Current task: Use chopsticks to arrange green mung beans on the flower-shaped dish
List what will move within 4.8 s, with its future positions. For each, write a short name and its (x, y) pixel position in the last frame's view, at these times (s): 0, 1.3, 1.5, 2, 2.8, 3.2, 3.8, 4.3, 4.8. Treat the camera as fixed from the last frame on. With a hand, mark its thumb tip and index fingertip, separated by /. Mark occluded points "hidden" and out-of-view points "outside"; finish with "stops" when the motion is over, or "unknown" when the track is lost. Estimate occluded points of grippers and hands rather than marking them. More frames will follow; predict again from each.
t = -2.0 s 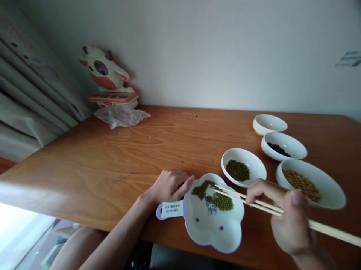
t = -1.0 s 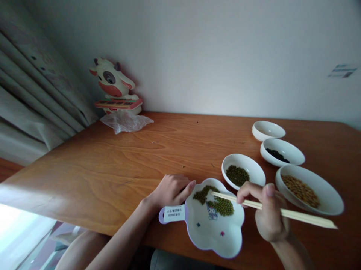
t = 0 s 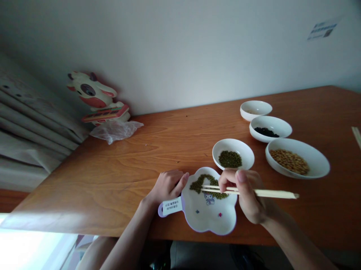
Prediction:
pair of wooden chopsticks: (248, 192) (314, 178) (316, 183) (284, 186) (262, 189) (258, 189) (256, 187) (297, 176) (304, 188)
right hand: (237, 174)/(226, 197) outside/(276, 174) (359, 161)/(271, 178) (261, 168)/(247, 190) (242, 172)/(235, 193) (241, 172)/(235, 194) (242, 170)/(235, 194) (341, 151)/(269, 175) (296, 160)/(260, 189)

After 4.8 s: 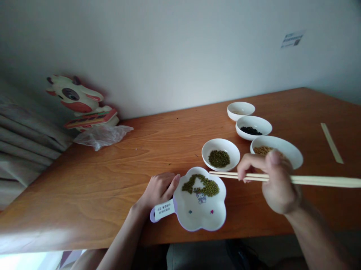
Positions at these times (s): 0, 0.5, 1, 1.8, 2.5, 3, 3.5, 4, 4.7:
pair of wooden chopsticks: (276, 178) (243, 181) (239, 180) (278, 168) (242, 180) (237, 179) (250, 178) (235, 178) (259, 179)
right hand: (268, 155)/(243, 184) (231, 163)/(224, 188) (227, 163)/(221, 188) (307, 147)/(252, 167) (230, 163)/(222, 187) (226, 163)/(220, 186) (241, 159)/(224, 185) (226, 161)/(218, 186) (257, 161)/(229, 184)

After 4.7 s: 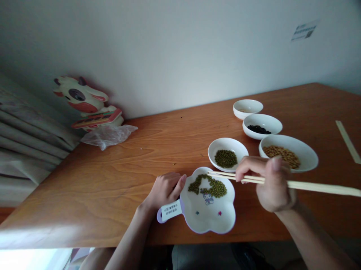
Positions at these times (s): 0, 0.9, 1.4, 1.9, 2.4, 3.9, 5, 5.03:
pair of wooden chopsticks: (275, 182) (251, 178) (245, 178) (246, 179) (245, 180) (253, 186) (246, 180) (246, 180)
right hand: (273, 163)/(240, 186) (242, 158)/(229, 185) (238, 159)/(226, 185) (237, 161)/(226, 186) (238, 163)/(225, 186) (243, 167)/(227, 191) (237, 163)/(227, 187) (237, 163)/(227, 187)

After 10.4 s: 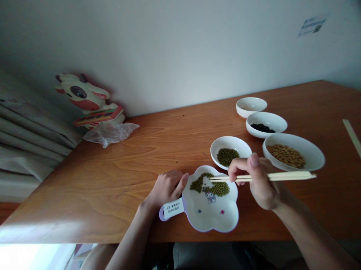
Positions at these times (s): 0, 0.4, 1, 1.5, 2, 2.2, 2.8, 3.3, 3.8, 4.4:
pair of wooden chopsticks: (259, 178) (256, 178) (250, 182) (251, 184) (249, 185) (250, 184) (254, 184) (273, 176) (259, 185) (271, 182)
left hand: (187, 178)/(180, 189) (187, 178)/(181, 190) (187, 178)/(181, 190) (187, 178)/(181, 190) (187, 178)/(181, 189) (187, 178)/(181, 189) (187, 178)/(181, 189) (188, 177)/(183, 189) (182, 179)/(179, 196) (177, 199)/(170, 220)
right hand: (251, 158)/(236, 187) (248, 158)/(234, 186) (242, 165)/(229, 189) (238, 168)/(230, 191) (239, 169)/(226, 190) (239, 168)/(228, 190) (242, 167)/(230, 190) (237, 167)/(241, 180) (248, 178)/(246, 185) (274, 173)/(275, 185)

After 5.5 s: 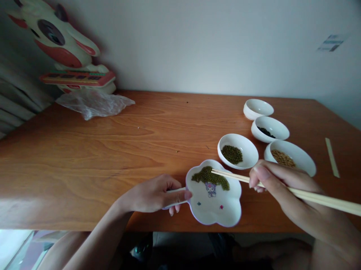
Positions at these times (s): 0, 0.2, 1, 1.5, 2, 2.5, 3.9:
pair of wooden chopsticks: (279, 188) (280, 187) (290, 187) (274, 194) (269, 187) (252, 190) (238, 196)
left hand: (192, 194)/(179, 212) (193, 194)/(179, 213) (197, 163)/(187, 172) (197, 168)/(188, 176) stops
right hand: (257, 178)/(257, 186) (257, 175)/(257, 184) (268, 171)/(262, 178) (273, 185)/(262, 194) (274, 175)/(260, 186) (244, 179)/(242, 193) (238, 183)/(224, 200)

